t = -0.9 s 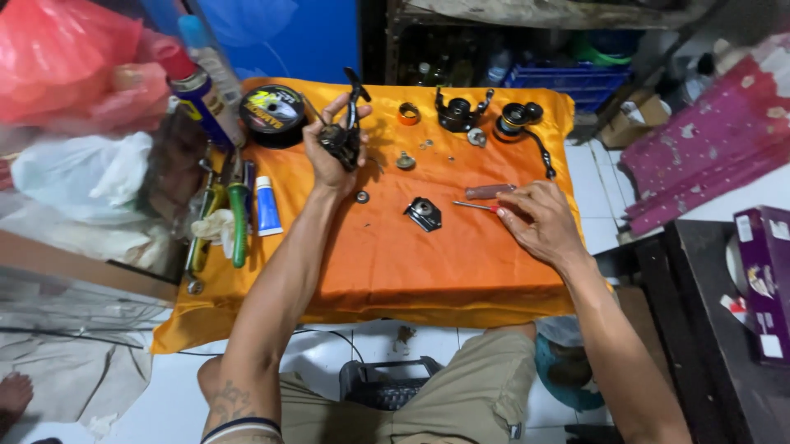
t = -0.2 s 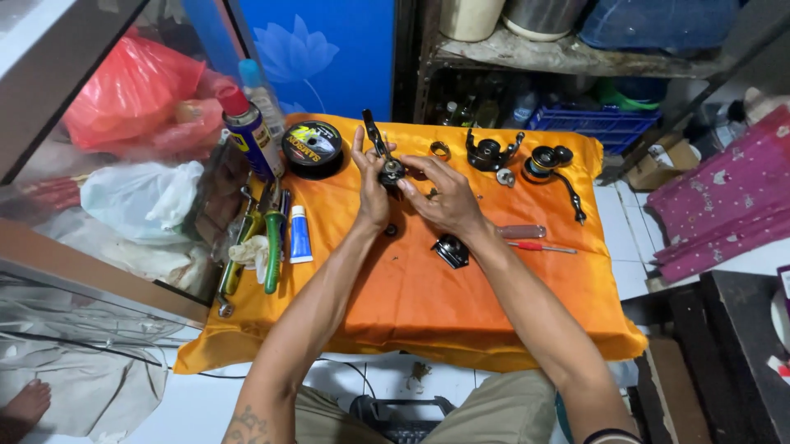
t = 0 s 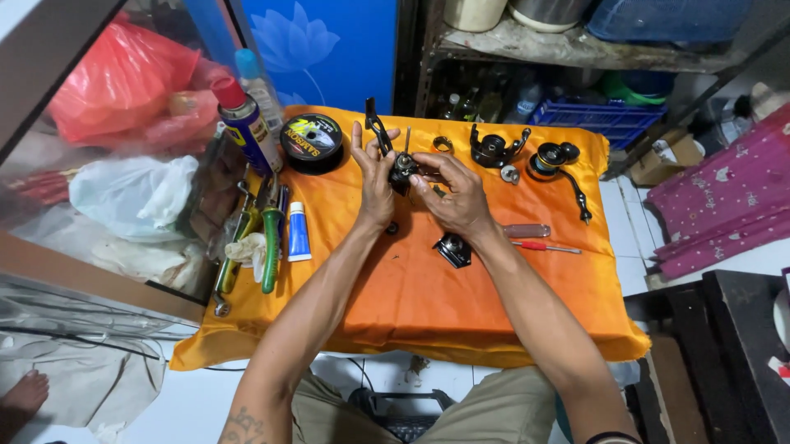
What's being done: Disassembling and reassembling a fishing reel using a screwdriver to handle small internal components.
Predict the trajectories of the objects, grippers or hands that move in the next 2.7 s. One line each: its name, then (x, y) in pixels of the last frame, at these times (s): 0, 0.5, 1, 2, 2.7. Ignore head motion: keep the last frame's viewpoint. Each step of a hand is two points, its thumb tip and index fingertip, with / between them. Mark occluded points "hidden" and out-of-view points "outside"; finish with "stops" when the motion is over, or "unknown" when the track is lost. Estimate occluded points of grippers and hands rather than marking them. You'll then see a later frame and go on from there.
black fishing reel body: (397, 165) (406, 167) stops
left hand: (393, 156)/(354, 123) (400, 149)/(396, 132) (394, 144)/(394, 149) (399, 152)/(386, 149) (396, 154)/(386, 156)
right hand: (414, 176)/(414, 152) (421, 178)/(425, 155) (420, 177)/(421, 166) (428, 181)/(426, 178) (428, 178)/(430, 180)

